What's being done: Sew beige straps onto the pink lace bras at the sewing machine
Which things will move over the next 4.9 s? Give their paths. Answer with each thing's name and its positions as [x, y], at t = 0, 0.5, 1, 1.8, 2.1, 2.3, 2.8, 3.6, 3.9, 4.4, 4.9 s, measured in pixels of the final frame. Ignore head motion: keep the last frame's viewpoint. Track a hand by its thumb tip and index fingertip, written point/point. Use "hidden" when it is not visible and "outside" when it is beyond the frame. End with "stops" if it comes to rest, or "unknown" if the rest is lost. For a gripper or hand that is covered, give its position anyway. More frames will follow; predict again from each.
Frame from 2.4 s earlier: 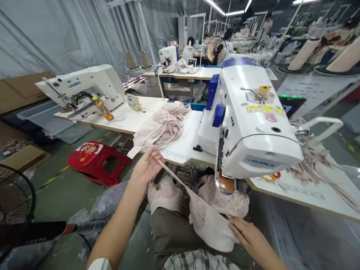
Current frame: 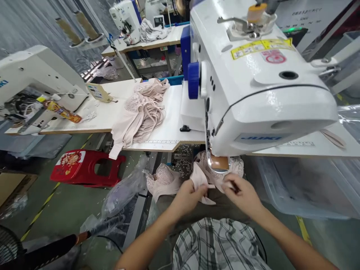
pink lace bra: [204, 180] [206, 175] [210, 181] [213, 177] [218, 179] [219, 180] [222, 179] [228, 182] [216, 163] [212, 163] [218, 163]
left hand: [209, 186]/[206, 193] [216, 179]/[214, 178] [218, 191]/[219, 197] [220, 184]/[214, 191] [225, 187]/[220, 192] [227, 189]/[223, 196] [230, 186]/[225, 190] [202, 186]/[209, 165] [224, 188]/[224, 163] [216, 175]/[226, 164] [224, 175]/[236, 159]
right hand: [222, 185]/[223, 186] [221, 183]/[214, 182] [224, 190]/[225, 194] [231, 185]/[227, 185] [233, 189]/[235, 188] [235, 192]/[235, 190] [233, 188]/[229, 188] [242, 183]/[234, 181] [237, 162]/[243, 167] [232, 160]/[234, 162] [235, 157]/[232, 159]

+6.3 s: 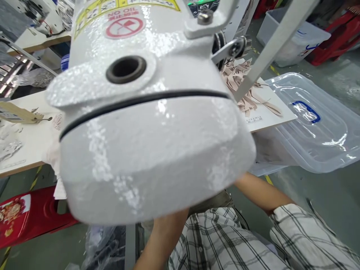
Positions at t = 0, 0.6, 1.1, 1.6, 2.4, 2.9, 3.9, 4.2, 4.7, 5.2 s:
pink lace bra: hidden hidden [207, 168] [194, 173] [213, 186] [206, 181] [192, 187] [190, 187] [174, 189] [172, 188]
red and yellow scissors: [221, 122] [221, 122] [221, 122] [221, 122] [221, 122] [221, 122] [221, 122] [216, 145] [206, 202] [197, 204]
left hand: [186, 183]/[180, 162] [189, 180]/[181, 161] [193, 179]/[186, 160] [192, 180]/[185, 160] [230, 228]/[209, 194] [205, 210]/[201, 205] [184, 191]/[180, 203] [179, 192]/[179, 200] [168, 189]/[170, 196] [165, 196]/[167, 202]

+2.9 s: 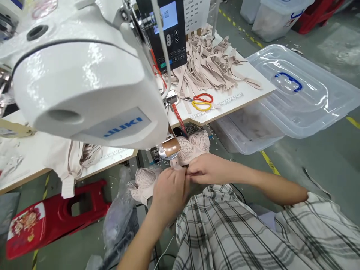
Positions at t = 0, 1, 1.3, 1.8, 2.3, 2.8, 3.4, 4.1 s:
pink lace bra: [187, 154] [177, 161] [174, 162] [160, 165] [159, 165] [154, 164] [156, 165] [171, 168]
red and yellow scissors: [199, 101] [199, 101] [198, 121] [195, 169] [188, 172] [177, 176] [186, 170] hidden
left hand: [186, 175]/[186, 174] [169, 165]/[169, 177] [164, 166]/[167, 174] [154, 166]/[159, 173] [153, 172]/[157, 178] [151, 170]/[157, 177] [150, 171]/[156, 179] [163, 175]/[164, 179]
right hand: [187, 180]/[192, 183] [183, 149]/[179, 150] [195, 103]/[193, 99] [197, 175]/[193, 168] [189, 176]/[184, 171] [180, 180]/[174, 171] [187, 174]/[184, 170] [176, 163]/[176, 166]

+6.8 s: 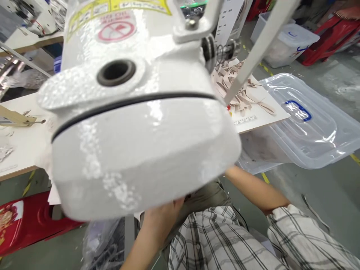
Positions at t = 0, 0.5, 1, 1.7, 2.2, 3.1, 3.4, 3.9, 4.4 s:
pink lace bra: hidden [169, 181] [172, 179] [170, 174] [185, 187] [183, 194] [181, 191] [193, 186] [194, 182]
left hand: [178, 188]/[175, 165] [177, 189]/[175, 168] [181, 187]/[179, 167] [194, 196]/[168, 171] [219, 228]/[204, 197] [187, 228]/[189, 241] [179, 212]/[171, 221] [170, 200]/[165, 197] [167, 197]/[164, 189]

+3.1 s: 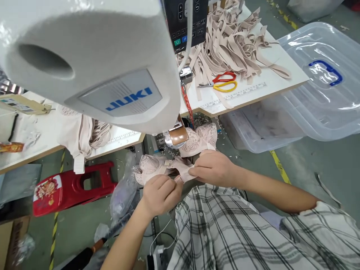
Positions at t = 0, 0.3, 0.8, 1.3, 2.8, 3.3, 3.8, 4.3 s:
pink lace bra: [184, 167] [183, 164] [194, 160] [195, 157] [190, 143] [198, 139] stops
pink lace bra: [148, 168] [148, 168] [148, 168] [148, 168] [148, 168] [139, 178] [209, 191] [218, 167]
left hand: [179, 180]/[181, 190] [173, 170]/[167, 178] [164, 160]/[162, 161] [164, 161]/[163, 156] [160, 153]/[162, 153] [129, 184]/[135, 189] [186, 155]/[191, 158] [211, 147]/[209, 158]
right hand: [192, 171]/[193, 177] [184, 172]/[181, 175] [172, 176]/[172, 175] [171, 165]/[177, 165] [177, 149]/[180, 139] [153, 174]/[151, 164] [199, 190]/[215, 188] [190, 64]/[192, 67]

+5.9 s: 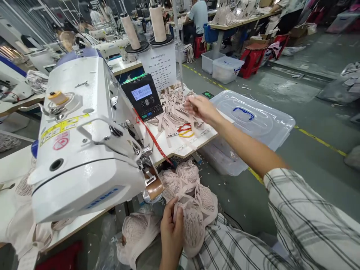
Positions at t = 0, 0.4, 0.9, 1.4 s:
beige strap: hidden hidden [174, 119] [170, 200]
right hand: [187, 96]/[186, 100] [170, 111]/[173, 109] [169, 107]/[167, 109] [162, 201]/[167, 197]

